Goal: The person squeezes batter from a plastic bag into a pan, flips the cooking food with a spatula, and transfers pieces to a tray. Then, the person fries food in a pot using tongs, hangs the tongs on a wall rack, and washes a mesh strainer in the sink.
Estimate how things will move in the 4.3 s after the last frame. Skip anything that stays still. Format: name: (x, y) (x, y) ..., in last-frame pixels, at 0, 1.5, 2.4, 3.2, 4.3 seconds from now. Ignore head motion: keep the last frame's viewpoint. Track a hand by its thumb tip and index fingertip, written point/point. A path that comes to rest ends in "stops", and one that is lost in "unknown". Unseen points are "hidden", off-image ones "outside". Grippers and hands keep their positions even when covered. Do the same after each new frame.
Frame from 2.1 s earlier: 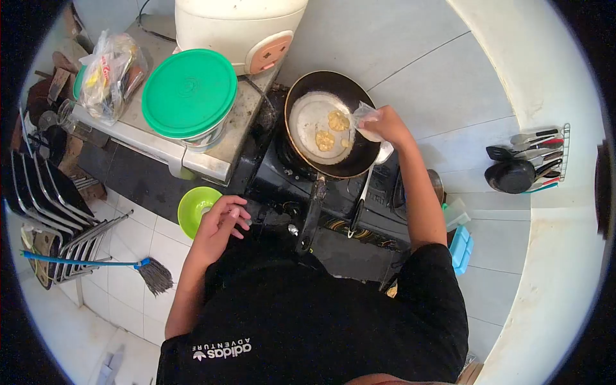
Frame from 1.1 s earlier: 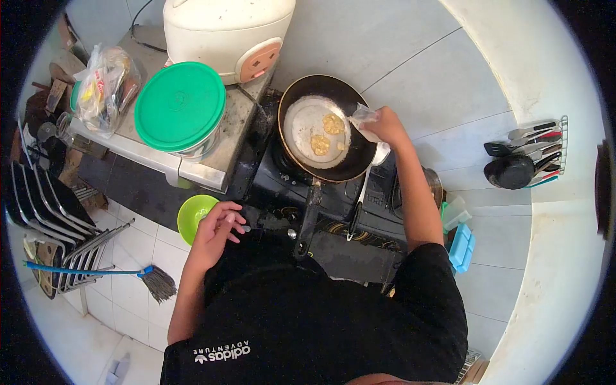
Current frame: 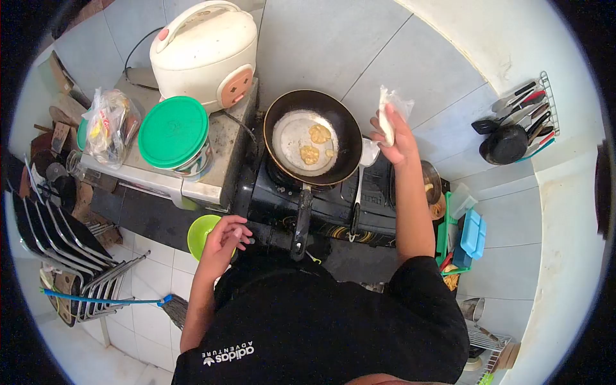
clear plastic bag of batter: (390, 114) (340, 141) (337, 142) (339, 144) (362, 145)
left hand: (241, 230)/(245, 222) (230, 231)/(235, 223) (228, 233)/(232, 224) unknown
right hand: (391, 107)/(383, 104) (334, 148)/(341, 141) (330, 150)/(339, 138) (332, 152)/(341, 139) (356, 148)/(367, 140)

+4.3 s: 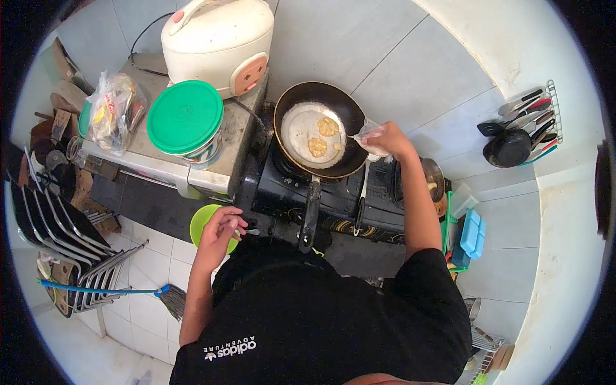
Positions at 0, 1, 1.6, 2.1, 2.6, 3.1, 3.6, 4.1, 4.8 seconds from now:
clear plastic bag of batter: (371, 140) (363, 138) (361, 137) (363, 138) (362, 136) (364, 136) (389, 133) (423, 182) (396, 251)
left hand: (237, 221)/(241, 212) (230, 218)/(239, 213) stops
right hand: (365, 142)/(375, 135) (357, 141)/(372, 129) (355, 143)/(369, 131) (358, 144)/(371, 130) (357, 142)/(369, 130) (359, 142)/(375, 129) (380, 130)/(381, 132) (440, 175)/(431, 165) (396, 253)/(391, 244)

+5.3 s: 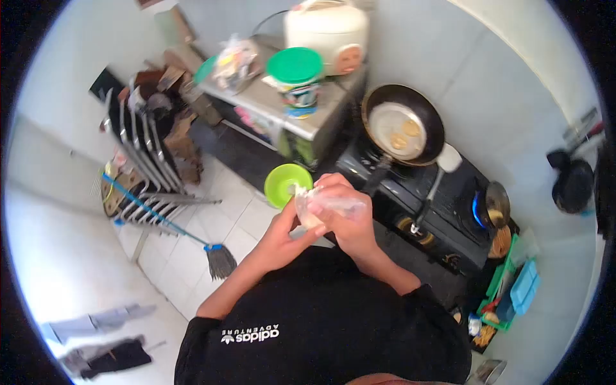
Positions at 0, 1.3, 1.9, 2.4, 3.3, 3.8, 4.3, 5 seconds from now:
clear plastic bag of batter: (320, 207) (99, 194) (102, 183) hidden hidden hidden hidden hidden
left hand: (324, 232)/(318, 198) (99, 198)/(99, 197) (104, 185)/(100, 191) (184, 239)/(187, 237) (186, 224)/(187, 225) (231, 268)/(230, 267) (244, 271)/(245, 269) (274, 250)/(274, 250)
right hand: (311, 215)/(312, 199) (223, 199)/(231, 200) (237, 200)/(245, 203) (291, 319)/(293, 325) (301, 342)/(303, 341) (338, 339)/(340, 341) (350, 334)/(355, 334) (349, 331)/(346, 333)

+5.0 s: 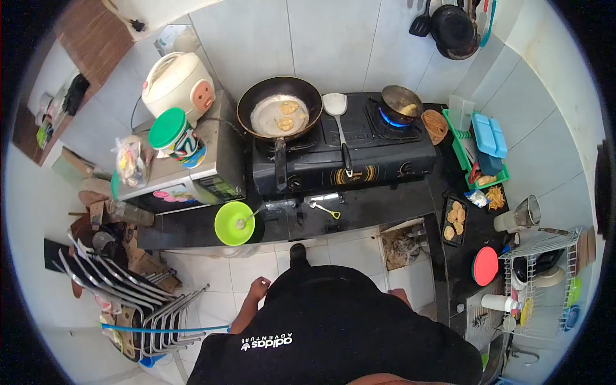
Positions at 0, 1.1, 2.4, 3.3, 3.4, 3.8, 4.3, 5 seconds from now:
metal spatula with black handle: (341, 133) (341, 133) (341, 133) (340, 127) (342, 127) (358, 103) (319, 88) (315, 96)
left hand: (270, 283)/(269, 283) (256, 276)/(252, 274) (298, 156)/(303, 160) (307, 161)/(311, 159) (304, 161)/(310, 157) (312, 172)/(311, 161) (309, 175)/(307, 164) (307, 174)/(307, 164)
right hand: (385, 293)/(385, 296) (371, 271)/(370, 273) (365, 175)/(367, 173) (340, 152)/(350, 146) (344, 146)/(353, 145) (370, 123)/(380, 124) (333, 92)/(343, 85) (325, 101)/(334, 96)

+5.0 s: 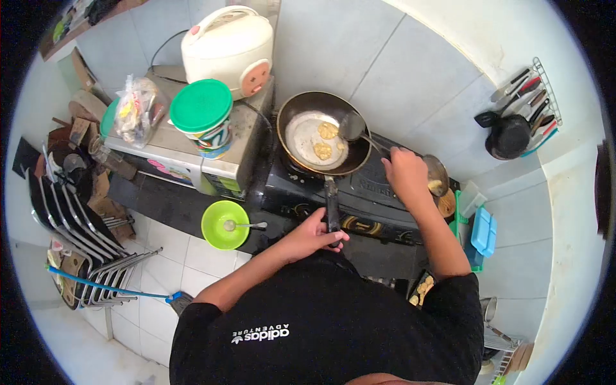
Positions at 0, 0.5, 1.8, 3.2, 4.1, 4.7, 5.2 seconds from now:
right hand: (386, 161)/(396, 161) (389, 164)/(398, 162) (383, 166)/(391, 164) (387, 169)/(393, 164) (389, 169)/(396, 165) (391, 168)/(397, 158) (395, 157)/(399, 147)

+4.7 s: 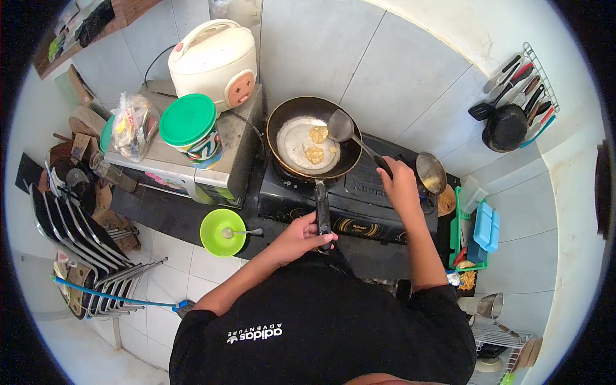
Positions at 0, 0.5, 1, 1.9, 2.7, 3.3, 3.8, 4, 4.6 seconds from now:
metal spatula with black handle: (363, 146) (362, 138) (361, 139) (366, 130) (362, 131) (359, 131) (356, 129) (360, 127) (367, 128)
left hand: (331, 236)/(335, 219) (330, 237)/(333, 220) (331, 236)/(335, 218) (325, 236)/(329, 219) (321, 235)/(325, 208) (320, 234)/(322, 204) (317, 234)/(321, 212) (316, 234)/(320, 211) (319, 233)/(321, 205)
right hand: (380, 168)/(386, 158) (384, 157)/(389, 146) (387, 156)/(391, 146) (390, 145)/(391, 134) (390, 146)/(389, 137) (388, 147)/(386, 140) (388, 142)/(384, 131) (390, 139)/(386, 128) (396, 141)/(392, 130)

